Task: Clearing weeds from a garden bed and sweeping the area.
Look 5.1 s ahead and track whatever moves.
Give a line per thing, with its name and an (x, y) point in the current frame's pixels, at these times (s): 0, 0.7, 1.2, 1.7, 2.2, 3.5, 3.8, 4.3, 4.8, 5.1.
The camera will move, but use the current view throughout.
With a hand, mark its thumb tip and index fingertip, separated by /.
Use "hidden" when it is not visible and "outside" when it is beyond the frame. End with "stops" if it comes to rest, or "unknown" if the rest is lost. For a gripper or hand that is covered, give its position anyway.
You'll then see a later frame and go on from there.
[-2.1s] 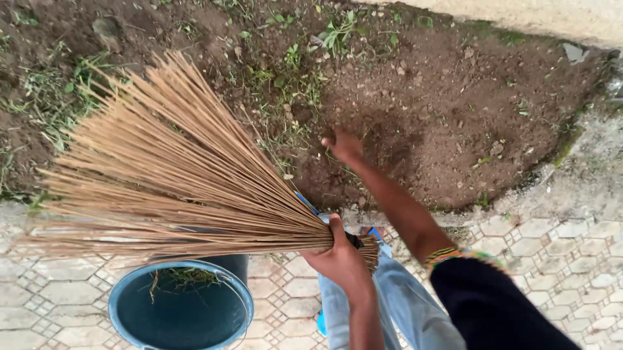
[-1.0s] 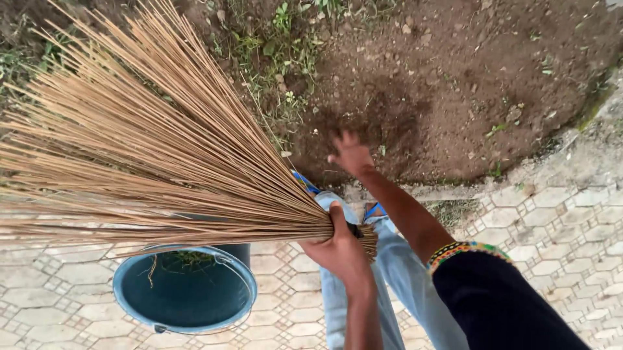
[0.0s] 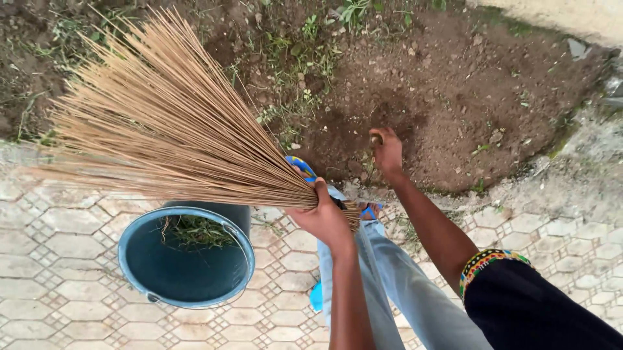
straw hand broom: (200, 141) (206, 118) (228, 114) (228, 127) (222, 139) (255, 93) (283, 91) (302, 90) (312, 84) (318, 84)
left hand: (320, 180)/(301, 178) (329, 167)/(308, 167) (341, 179)/(328, 174) (342, 186)/(325, 180) (335, 190)/(317, 189) (365, 176)/(348, 174) (376, 177)/(362, 180) (385, 180)/(369, 175) (390, 175)/(372, 171) (393, 176)/(377, 176)
right hand: (375, 141)/(373, 133) (352, 103)/(364, 100) (368, 151)/(368, 149) (347, 163)/(345, 156) (366, 153)/(366, 147) (369, 147)/(369, 139) (354, 158)/(352, 152) (370, 167)/(369, 158) (383, 149)/(386, 141) (367, 156)/(367, 143)

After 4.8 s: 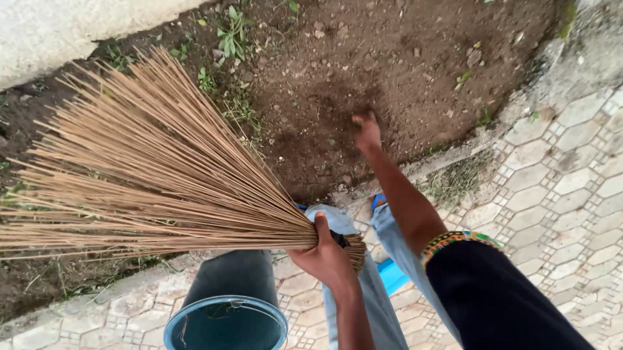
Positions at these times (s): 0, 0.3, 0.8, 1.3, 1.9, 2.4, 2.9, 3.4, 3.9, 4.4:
straw hand broom: (177, 183) (184, 178) (159, 192) (105, 261) (151, 331) (161, 333) (153, 327) (134, 308) (129, 299) (110, 308)
left hand: (319, 215)/(302, 216) (324, 211)/(311, 217) (299, 213)/(286, 219) (233, 236)/(221, 241) (237, 275)/(238, 278) (236, 286)/(233, 290) (234, 285)/(219, 284) (225, 277)/(210, 282) (221, 272)/(210, 276) (210, 279)/(195, 282)
right hand: (355, 130)/(353, 121) (344, 144)/(338, 131) (359, 154)/(357, 148) (268, 122)/(274, 102) (262, 162)/(251, 163) (241, 147)/(228, 147) (264, 170)/(258, 167) (267, 174)/(265, 170) (290, 152)/(281, 151) (280, 164)/(271, 161)

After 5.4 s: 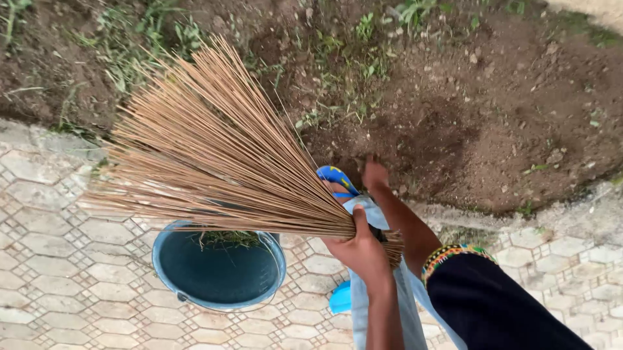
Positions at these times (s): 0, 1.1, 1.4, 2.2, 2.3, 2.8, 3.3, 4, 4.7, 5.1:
straw hand broom: (238, 165) (190, 188) (173, 208) (151, 236) (158, 236) (144, 233) (136, 247) (131, 243) (142, 201) (154, 190)
left hand: (360, 208)/(343, 204) (317, 209)/(294, 199) (292, 214)/(275, 212) (264, 223)/(246, 226) (264, 220)/(246, 223) (253, 216)/(239, 222) (244, 221)/(230, 226) (242, 222)/(230, 225) (277, 196)/(265, 196) (289, 192)/(275, 191)
right hand: (364, 170)/(371, 160) (345, 147)/(347, 145) (354, 137)/(346, 126) (299, 95)/(286, 89) (290, 107)/(277, 100) (261, 117)/(259, 117) (277, 160)/(274, 149) (276, 144)/(279, 146) (300, 127)/(311, 96) (324, 131)/(319, 114)

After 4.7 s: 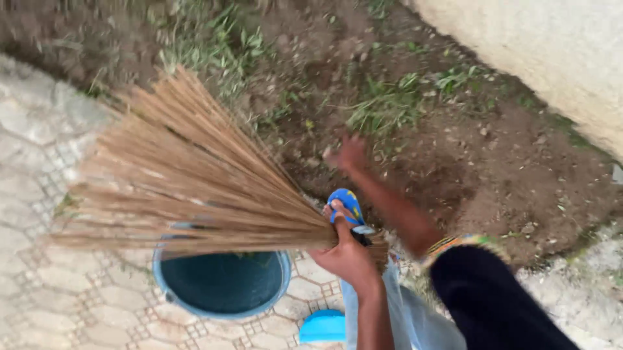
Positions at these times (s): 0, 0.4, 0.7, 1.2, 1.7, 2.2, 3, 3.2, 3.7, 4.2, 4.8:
straw hand broom: (209, 190) (226, 182) (246, 160) (267, 148) (274, 161) (284, 163) (307, 140) (311, 144) (315, 134) (321, 130) (324, 127)
bunch of pulled green weeds: (385, 107) (385, 107) (385, 107) (396, 102) (405, 101) (405, 101) (405, 101) (405, 101) (414, 88) (402, 87) (392, 107)
left hand: (339, 214)/(322, 211) (349, 213)/(332, 209) (368, 205)/(352, 204) (382, 204)/(364, 202) (387, 215)/(371, 205) (396, 215)/(376, 209) (412, 207)/(394, 203) (414, 208)/(396, 198) (419, 203)/(401, 199) (420, 200)/(401, 195) (421, 197)/(398, 192)
right hand: (330, 153)/(348, 128) (348, 162)/(347, 146) (379, 162)/(376, 137) (401, 133)/(417, 111) (351, 170)/(346, 159) (387, 165)/(386, 153) (377, 163)/(357, 148) (370, 162)/(361, 152) (428, 137)/(419, 110) (396, 135)/(410, 117) (405, 151)/(412, 141)

